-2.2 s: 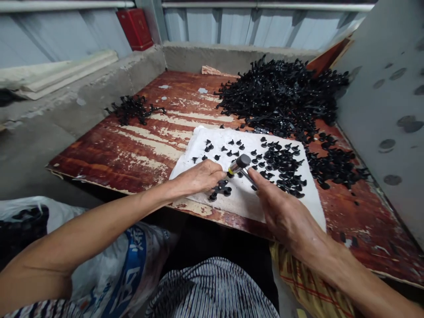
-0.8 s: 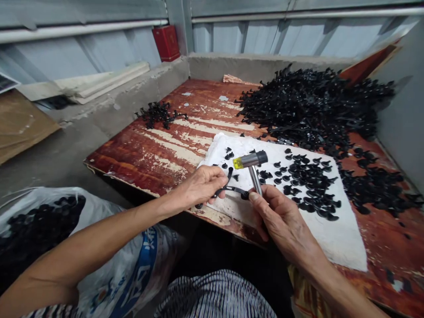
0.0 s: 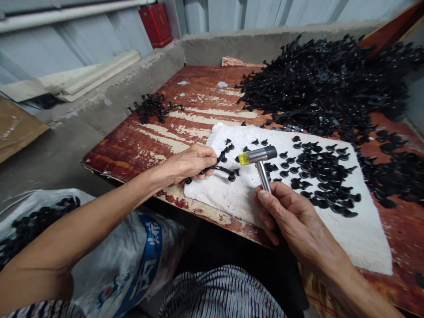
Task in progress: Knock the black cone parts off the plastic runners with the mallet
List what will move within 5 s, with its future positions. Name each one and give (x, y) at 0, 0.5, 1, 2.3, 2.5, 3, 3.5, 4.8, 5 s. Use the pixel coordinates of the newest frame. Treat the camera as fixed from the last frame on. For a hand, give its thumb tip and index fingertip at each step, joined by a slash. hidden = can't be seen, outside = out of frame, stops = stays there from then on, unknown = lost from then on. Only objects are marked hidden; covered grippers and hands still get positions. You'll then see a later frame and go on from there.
yellow-tipped mallet with black handle: (266, 185) (265, 186) (265, 186) (255, 162) (253, 158) (313, 176) (371, 199) (383, 230) (381, 233)
black branched plastic runner: (212, 168) (212, 168) (209, 167) (203, 165) (205, 167) (167, 96) hidden hidden hidden
black branched plastic runner: hidden hidden hidden hidden hidden hidden hidden (300, 219) (309, 206)
left hand: (216, 163)/(215, 167) (216, 163)/(215, 168) (217, 163)/(211, 168) (209, 164)/(201, 166) (209, 163)/(201, 165) (169, 84)/(167, 84) (276, 111)/(279, 112) (307, 221)/(303, 209) (311, 185)/(309, 201)

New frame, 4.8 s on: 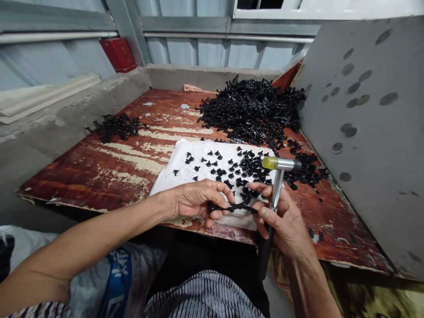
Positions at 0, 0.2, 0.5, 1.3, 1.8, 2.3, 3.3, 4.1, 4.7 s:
black branched plastic runner: (233, 207) (237, 196) (249, 196) (204, 197) (183, 178) (187, 169) (163, 169) (169, 177) (179, 162)
left hand: (234, 206)/(234, 199) (234, 181)/(236, 193) (252, 197)/(247, 190) (219, 183)/(211, 191) (192, 169)/(195, 175) (193, 160)/(197, 166) (177, 161)/(176, 166) (178, 170)/(182, 173) (186, 155)/(189, 159)
right hand: (255, 206)/(262, 194) (255, 201)/(261, 201) (261, 195)/(268, 201) (260, 195)/(259, 201) (255, 195)/(257, 199) stops

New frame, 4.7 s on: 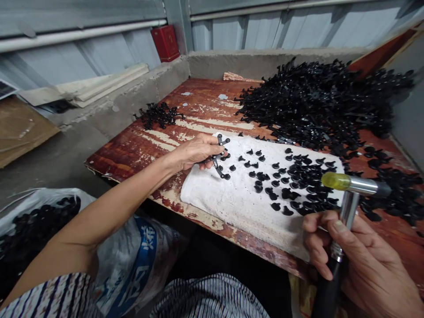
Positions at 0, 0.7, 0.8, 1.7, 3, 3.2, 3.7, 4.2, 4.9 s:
yellow-tipped mallet with black handle: (343, 230) (346, 229) (345, 228) (347, 229) (344, 230) (344, 229) (344, 228) (344, 228) (285, 211)
black branched plastic runner: (215, 157) (218, 154) (216, 153) (213, 151) (202, 178) (203, 178) (203, 178) (203, 178) (199, 174)
left hand: (224, 150)/(228, 155) (226, 146)/(225, 150) (226, 146)/(224, 149) (224, 146)/(219, 146) (222, 170)/(211, 178) (223, 171)/(213, 178) (223, 171)/(214, 178) (222, 172)/(214, 178) (218, 172)/(205, 177)
right hand: (323, 222)/(324, 224) (326, 220)/(324, 223) (326, 220)/(323, 222) (327, 221)/(323, 224) (324, 222)/(325, 225) (327, 225)/(326, 225) (324, 224)/(326, 224) (325, 224)/(325, 225) (277, 214)/(273, 198)

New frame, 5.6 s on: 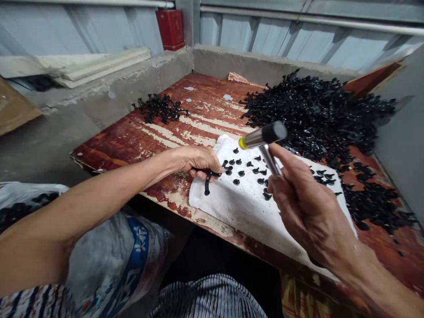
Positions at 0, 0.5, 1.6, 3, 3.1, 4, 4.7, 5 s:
yellow-tipped mallet with black handle: (274, 170) hidden (269, 191) (288, 207) (292, 198) hidden (284, 218) (283, 217)
black branched plastic runner: (208, 173) (207, 174) (233, 189) (223, 178) (223, 177) (223, 179) (233, 187) (233, 186)
left hand: (225, 175)/(215, 178) (225, 175)/(215, 178) (256, 187)/(241, 187) (229, 173)/(226, 173) (230, 173)/(226, 172) (230, 174)/(226, 173) (241, 180)/(232, 184) (242, 180)/(232, 186)

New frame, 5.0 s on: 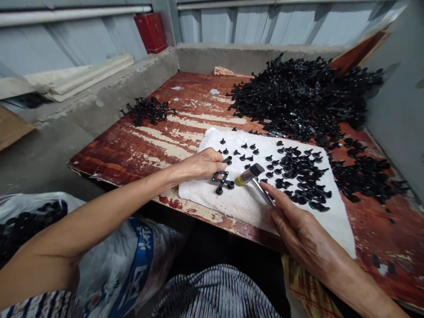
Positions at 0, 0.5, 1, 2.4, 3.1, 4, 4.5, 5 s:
yellow-tipped mallet with black handle: (268, 199) (268, 199) (268, 189) (281, 210) (281, 210) (285, 173) (265, 173) (266, 173)
black branched plastic runner: (219, 175) (220, 174) (218, 173) (228, 176) stops
left hand: (227, 169)/(218, 175) (227, 168)/(218, 175) (223, 168)/(218, 174) (236, 171)/(225, 175) (236, 170)/(227, 176) (234, 170)/(226, 174) (234, 170)/(224, 173) (233, 171)/(222, 173)
right hand: (271, 208)/(259, 184) (272, 209)/(258, 185) (272, 197)/(257, 173) (286, 220)/(270, 190) (288, 219)/(271, 191) (287, 185)/(276, 152) (275, 190)/(258, 159) (273, 178)/(259, 162)

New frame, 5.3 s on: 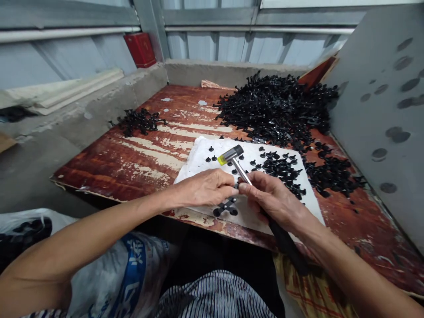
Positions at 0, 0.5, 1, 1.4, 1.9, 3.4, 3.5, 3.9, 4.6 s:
yellow-tipped mallet with black handle: (248, 184) (245, 184) (241, 186) (242, 186) (241, 185) (235, 151) (219, 160) (257, 160) (362, 165)
black branched plastic runner: (227, 199) (218, 184) (199, 169) (198, 168) (199, 168) (195, 168) (195, 166) (184, 152) hidden
left hand: (236, 191)/(224, 198) (223, 184)/(215, 191) (203, 165)/(201, 171) (204, 163)/(199, 170) (204, 163)/(200, 170) (204, 165)/(194, 169) (204, 164)/(194, 169) (198, 146)/(188, 152) (269, 119)/(279, 106)
right hand: (239, 183)/(243, 186) (233, 184)/(237, 190) (234, 187)/(234, 194) (235, 187)/(237, 195) (234, 187)/(237, 194) (225, 166)/(218, 145) (225, 168)/(217, 148) (253, 155)/(243, 146) (373, 144)/(352, 145)

